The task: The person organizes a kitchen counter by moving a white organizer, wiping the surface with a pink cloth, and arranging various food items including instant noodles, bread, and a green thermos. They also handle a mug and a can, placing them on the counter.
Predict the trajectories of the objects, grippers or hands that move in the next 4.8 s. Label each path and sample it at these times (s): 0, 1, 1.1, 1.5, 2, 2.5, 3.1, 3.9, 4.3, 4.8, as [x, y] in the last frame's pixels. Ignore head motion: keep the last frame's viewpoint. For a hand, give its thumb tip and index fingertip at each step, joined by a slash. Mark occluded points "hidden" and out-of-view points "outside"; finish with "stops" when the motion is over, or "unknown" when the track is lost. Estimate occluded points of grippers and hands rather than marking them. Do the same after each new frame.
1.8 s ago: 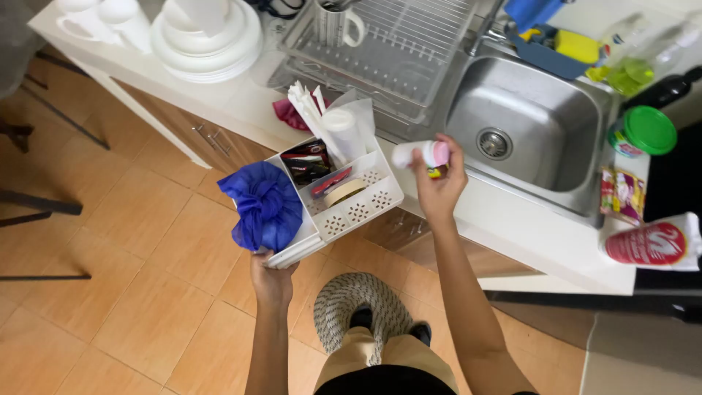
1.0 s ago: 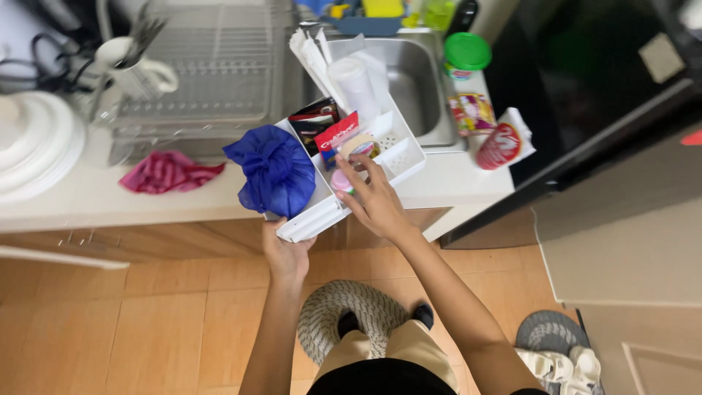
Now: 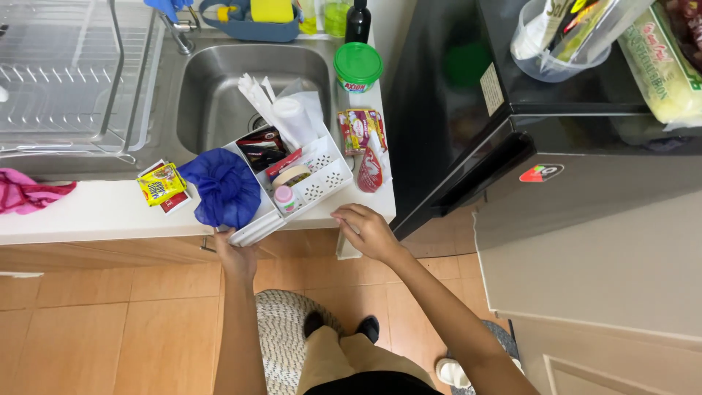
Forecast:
clear plastic tub of seasoning packets: [560, 38] [560, 38] [560, 38] [560, 38] [566, 32] [581, 55] stops
left hand: [227, 229]/[224, 211] [162, 203]/[156, 193] [143, 191]/[126, 178] [357, 119]/[347, 84] [497, 44]/[497, 19] outside outside outside outside [465, 16]/outside
right hand: [339, 221]/[334, 215] [325, 195]/[318, 184] [340, 189]/[332, 176] [526, 79]/[539, 63] [576, 60]/[582, 58] [551, 32]/[561, 12] outside outside outside outside/[506, 13]

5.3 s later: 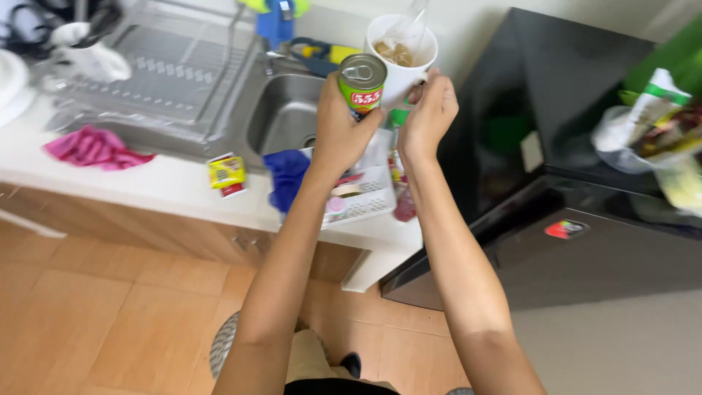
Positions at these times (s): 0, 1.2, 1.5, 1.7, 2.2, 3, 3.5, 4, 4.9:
white plastic organizer with blue bag and supplies: [346, 192] [346, 192] [346, 192] [346, 192] [346, 192] [346, 192] [347, 181] [343, 191] [341, 129]
small white bottle with pink cap: [335, 206] [335, 206] [335, 206] [335, 206] [335, 206] [335, 206] [355, 203] [353, 212] [356, 153]
green 555 sardine can: [362, 86] [128, 142] [132, 142] [137, 143] [143, 153] stops
white mug with plastic packet inside: [400, 57] [178, 150] [175, 143] [178, 146] [177, 153] stops
left hand: [381, 110]/[356, 77] [140, 141]/[122, 127] [142, 141]/[124, 127] [146, 144]/[119, 125] [97, 134]/[63, 106] [268, 186]/[259, 174] [286, 209]/[301, 203] [302, 222]/[304, 209] [286, 162]/[301, 161]
right hand: [437, 70]/[422, 85] [209, 148]/[203, 157] [205, 144]/[196, 149] [209, 147]/[200, 150] [189, 137]/[195, 140] [381, 192]/[382, 198] [381, 205]/[389, 214] [382, 208]/[391, 214] [394, 151]/[402, 164]

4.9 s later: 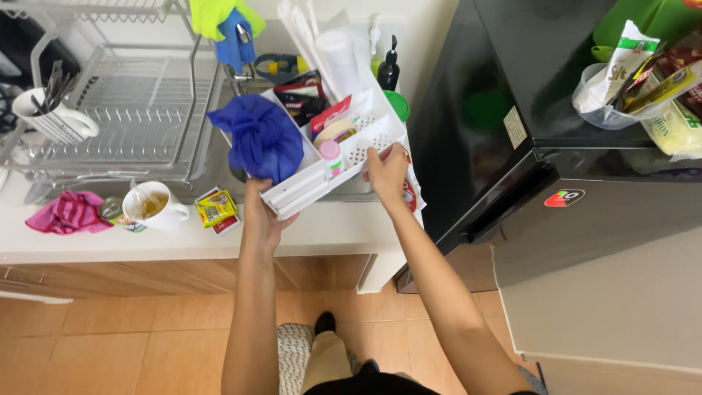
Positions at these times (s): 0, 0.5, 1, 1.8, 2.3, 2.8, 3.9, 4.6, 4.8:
white plastic organizer with blue bag and supplies: [313, 137] [360, 61] [314, 119] [243, 237] [125, 340] [42, 382] [142, 352] [266, 221] [281, 180]
small white bottle with pink cap: [332, 157] [375, 83] [333, 139] [261, 257] [144, 365] outside [154, 379] [271, 248] [289, 204]
pink striped cloth: [68, 214] [68, 214] [68, 214] [68, 214] [68, 214] [94, 203] [198, 232] [339, 129] [363, 82]
left hand: [264, 182]/[280, 178] [302, 87]/[318, 92] [272, 162]/[289, 160] [189, 299]/[203, 282] outside outside outside [190, 279]/[212, 248] [210, 225]/[231, 202]
right hand: [370, 148]/[381, 158] [417, 83]/[429, 96] [374, 119]/[408, 98] [303, 198]/[296, 190] [152, 251]/[169, 255] [64, 224]/[44, 201] [181, 243]/[177, 228] [334, 139]/[340, 120] [356, 88]/[366, 69]

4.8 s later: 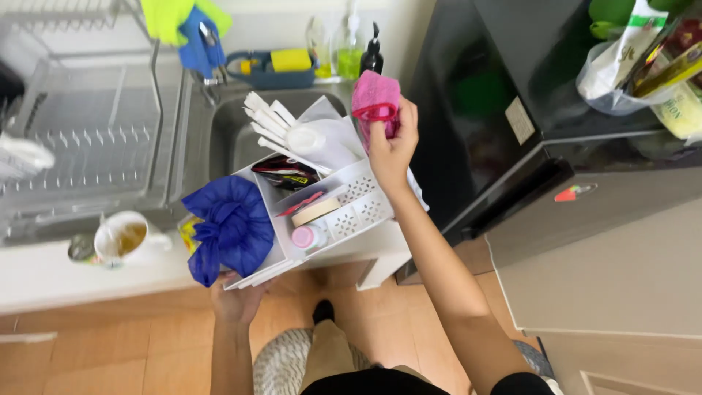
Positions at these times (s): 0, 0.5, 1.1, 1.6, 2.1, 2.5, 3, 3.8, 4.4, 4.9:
white plastic organizer with blue bag and supplies: [294, 211] [335, 95] [381, 47] [364, 42] [371, 51] [372, 32] [365, 30] outside outside outside
small white bottle with pink cap: [308, 237] [342, 124] [382, 83] [368, 77] [373, 86] [374, 68] [372, 66] [436, 7] [512, 8] [523, 1]
pink striped cloth: [376, 102] outside [547, 14] [507, 9] [558, 18] [515, 10] [494, 31] [533, 54] [514, 73] [536, 82]
left hand: [229, 273]/[246, 242] [272, 129]/[293, 123] [319, 80]/[336, 78] [308, 76]/[325, 75] [311, 80]/[327, 77] [312, 62]/[328, 63] [307, 61]/[325, 60] outside outside outside
right hand: [376, 116]/[387, 95] outside [514, 3]/outside outside outside outside [466, 18]/[472, 5] [537, 1]/[544, 17] [494, 32]/[507, 16] [516, 54]/[542, 38]

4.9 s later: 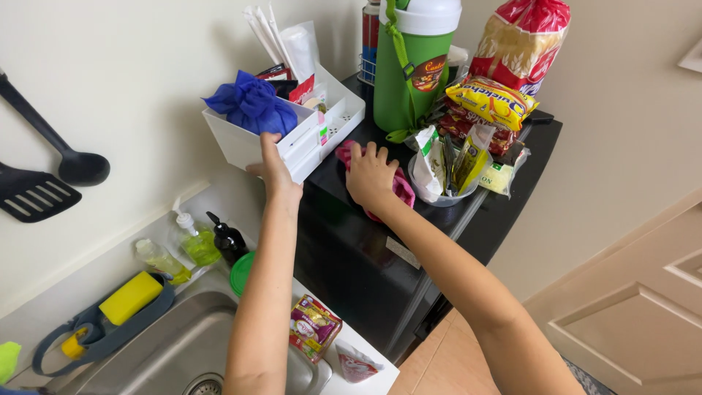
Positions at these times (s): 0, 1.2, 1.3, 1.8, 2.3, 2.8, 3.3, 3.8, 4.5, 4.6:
white plastic organizer with blue bag and supplies: [287, 118] [298, 112] [296, 111] [291, 113] [281, 138] stops
small white bottle with pink cap: [321, 127] [333, 116] [332, 117] [327, 119] [342, 121] stops
pink striped cloth: [377, 180] [380, 166] [380, 165] [370, 159] [377, 172] stops
clear plastic tub of seasoning packets: [448, 171] [448, 171] [448, 171] [448, 171] [448, 164] [439, 168] [322, 265] outside outside outside
left hand: [273, 132]/[257, 156] [288, 120]/[263, 155] [289, 119]/[246, 155] [301, 138]/[234, 137] [389, 206]/[381, 182] [396, 244]/[386, 225] [251, 364]/[242, 339] outside outside/[232, 394] [277, 394]/[257, 373]
right hand: [348, 173]/[358, 150] [331, 174]/[340, 160] [331, 174]/[341, 159] [338, 182]/[346, 167] [437, 187]/[451, 184] [457, 199]/[456, 194] [361, 330]/[358, 322] outside outside outside

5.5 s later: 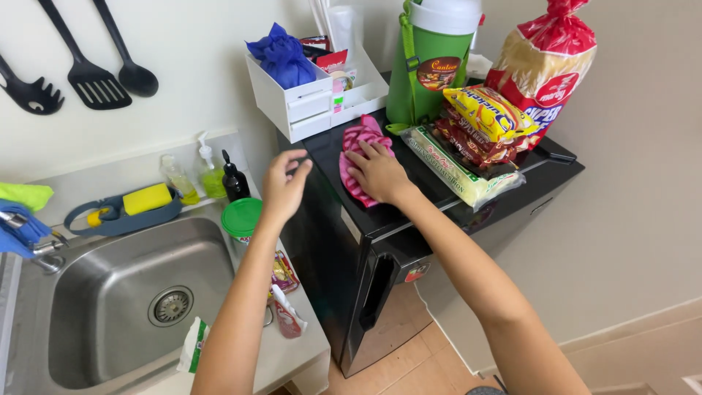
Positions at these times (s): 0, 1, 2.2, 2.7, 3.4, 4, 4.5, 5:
white plastic organizer with blue bag and supplies: [315, 88] [325, 99] [318, 103] [311, 101] [316, 96] [316, 88] [316, 83] [311, 76]
small white bottle with pink cap: [337, 97] [351, 108] [350, 111] hidden hidden hidden hidden hidden
green thermos jug with white lid: [432, 60] [438, 62] [420, 75] [376, 80] [370, 85] [367, 84] [365, 79] [361, 76]
left hand: [311, 163]/[306, 153] [296, 124]/[257, 88] [292, 91]/[260, 89] [294, 89]/[263, 89] [293, 84]/[281, 96] [330, 126]/[295, 106] [334, 130]/[281, 73] [323, 131]/[282, 87]
right hand: [350, 171]/[348, 152] [405, 82]/[431, 55] [429, 58]/[424, 32] [397, 67]/[390, 39] [391, 78]/[384, 49] [391, 82]/[383, 49] [394, 89]/[385, 51] [347, 99]/[407, 63]

